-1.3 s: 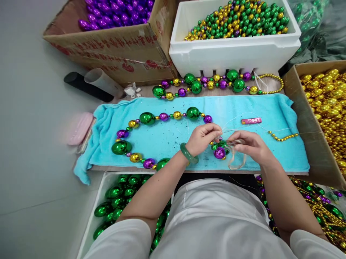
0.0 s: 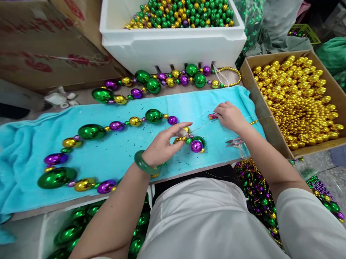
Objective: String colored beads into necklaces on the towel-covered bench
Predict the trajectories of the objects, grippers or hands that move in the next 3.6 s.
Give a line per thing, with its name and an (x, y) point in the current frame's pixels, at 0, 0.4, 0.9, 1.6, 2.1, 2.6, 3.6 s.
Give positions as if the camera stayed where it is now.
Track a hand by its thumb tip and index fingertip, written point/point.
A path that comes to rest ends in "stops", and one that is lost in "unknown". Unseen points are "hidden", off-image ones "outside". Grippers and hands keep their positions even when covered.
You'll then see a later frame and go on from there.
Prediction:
large green, purple and gold bead necklace: (117, 126) (109, 127) (101, 126) (101, 128) (102, 127) stops
pink lighter: (214, 116) (213, 105) (195, 124) (192, 125) (192, 135) (192, 134) (191, 132)
left hand: (185, 141)/(193, 124) (188, 139)/(186, 136) (179, 135)/(178, 131) (179, 138)/(179, 132) (185, 140)/(183, 135) stops
right hand: (217, 114)/(216, 114) (214, 109)/(215, 106) (195, 126)/(194, 123) (190, 132)/(193, 128) (191, 125)/(196, 137) (190, 127)/(199, 138) (190, 125)/(197, 136)

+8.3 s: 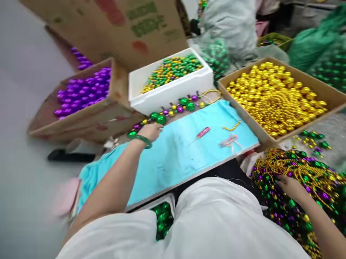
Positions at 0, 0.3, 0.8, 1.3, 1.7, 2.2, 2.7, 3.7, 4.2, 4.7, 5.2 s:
pink thread snips: (229, 141) (222, 145) (226, 143) stops
long beading needle: hidden hidden hidden (180, 147) (190, 141) (187, 140) (175, 134) (171, 139) (167, 138) (170, 136) (175, 139)
long white thread: (216, 119) (216, 119) (185, 133) (195, 98) (223, 74) (208, 107) (196, 133) (189, 134) (192, 144) (195, 160) (180, 136)
left hand: (158, 132)/(157, 130) (154, 148)/(156, 147) (134, 165)/(138, 164) (169, 150)/(173, 150) (187, 143)/(191, 144) (182, 143)/(186, 143) (173, 146)/(178, 140) (169, 147)/(174, 142) (165, 143)/(170, 139) (165, 142)/(171, 137) (169, 144)/(176, 139)
right hand: (276, 181)/(275, 184) (215, 141)/(213, 141) (171, 135)/(172, 137) (162, 104)/(168, 104) (187, 91)/(184, 89) unknown

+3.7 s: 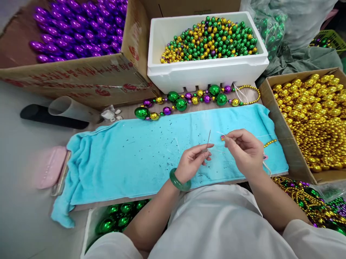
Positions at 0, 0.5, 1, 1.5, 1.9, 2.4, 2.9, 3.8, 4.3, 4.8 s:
long beading needle: (209, 140) (206, 138) (209, 136) (211, 139) (211, 139) (211, 140) (211, 141) (195, 133) (202, 126) (174, 124)
long white thread: (221, 135) (228, 153) (241, 184) (214, 135) (214, 135) (214, 135) (213, 137) (256, 115) (227, 118) (202, 120)
left hand: (210, 153)/(212, 145) (209, 150)/(213, 144) (211, 149)/(213, 140) (213, 150)/(216, 143) (212, 151)/(215, 144) (212, 151)/(216, 145) (212, 151)/(216, 145) (187, 141)/(192, 136) (191, 132)/(197, 127) (170, 129)/(170, 129)

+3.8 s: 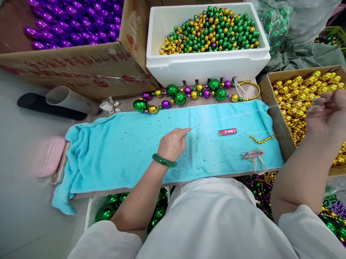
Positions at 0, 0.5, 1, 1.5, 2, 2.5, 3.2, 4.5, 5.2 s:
long beading needle: (194, 127) (200, 120) (172, 119) (204, 115) stops
long white thread: (254, 111) (225, 113) (200, 114) (228, 118) stops
white thread scrap: (187, 160) (187, 160) (187, 160) (187, 160) (185, 158) (185, 155) (174, 151) hidden hidden
left hand: (185, 135)/(190, 130) (188, 126)/(195, 121) (168, 122)/(168, 122) (180, 140)/(178, 142) (178, 139)/(174, 141) (176, 139)/(176, 140) (172, 138)/(172, 137) (227, 164)/(226, 165) (213, 135)/(221, 137)
right hand: (326, 96)/(333, 97) (244, 109)/(242, 104) (222, 113)/(219, 113) (186, 163)/(189, 162) (204, 156)/(204, 156) (227, 146)/(225, 146) (191, 162)/(190, 160) unknown

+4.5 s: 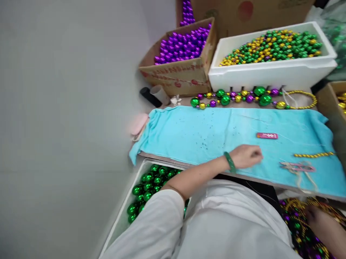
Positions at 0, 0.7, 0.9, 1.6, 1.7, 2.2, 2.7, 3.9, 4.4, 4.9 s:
left hand: (262, 158)/(260, 160) (253, 124)/(261, 131) (253, 117)/(267, 127) (269, 131)/(272, 129) (271, 128)/(278, 129) (284, 125)/(297, 124) (281, 144)/(278, 144) (335, 104)/(329, 107) outside outside

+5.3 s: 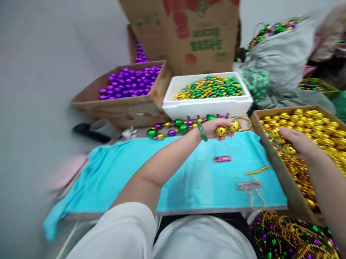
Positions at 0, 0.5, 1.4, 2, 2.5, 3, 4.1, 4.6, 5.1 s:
handful of gold oval beads: (282, 142) (174, 143) (176, 147) stops
handful of gold oval beads: (227, 129) (169, 147) (165, 147) stops
handful of purple oval beads: hidden hidden hidden (143, 105) (121, 87) (164, 149) stops
left hand: (233, 125)/(238, 131) (170, 152)/(169, 145) (129, 96)/(129, 90) (140, 110)/(145, 103) (122, 80)/(130, 78) (158, 153)/(163, 145) unknown
right hand: (274, 132)/(270, 135) (171, 146)/(176, 142) (146, 96)/(146, 97) (136, 96)/(139, 100) (136, 96)/(140, 101) (136, 94)/(143, 99) (124, 185)/(122, 184) (143, 158)/(140, 157) (166, 157)/(165, 155)

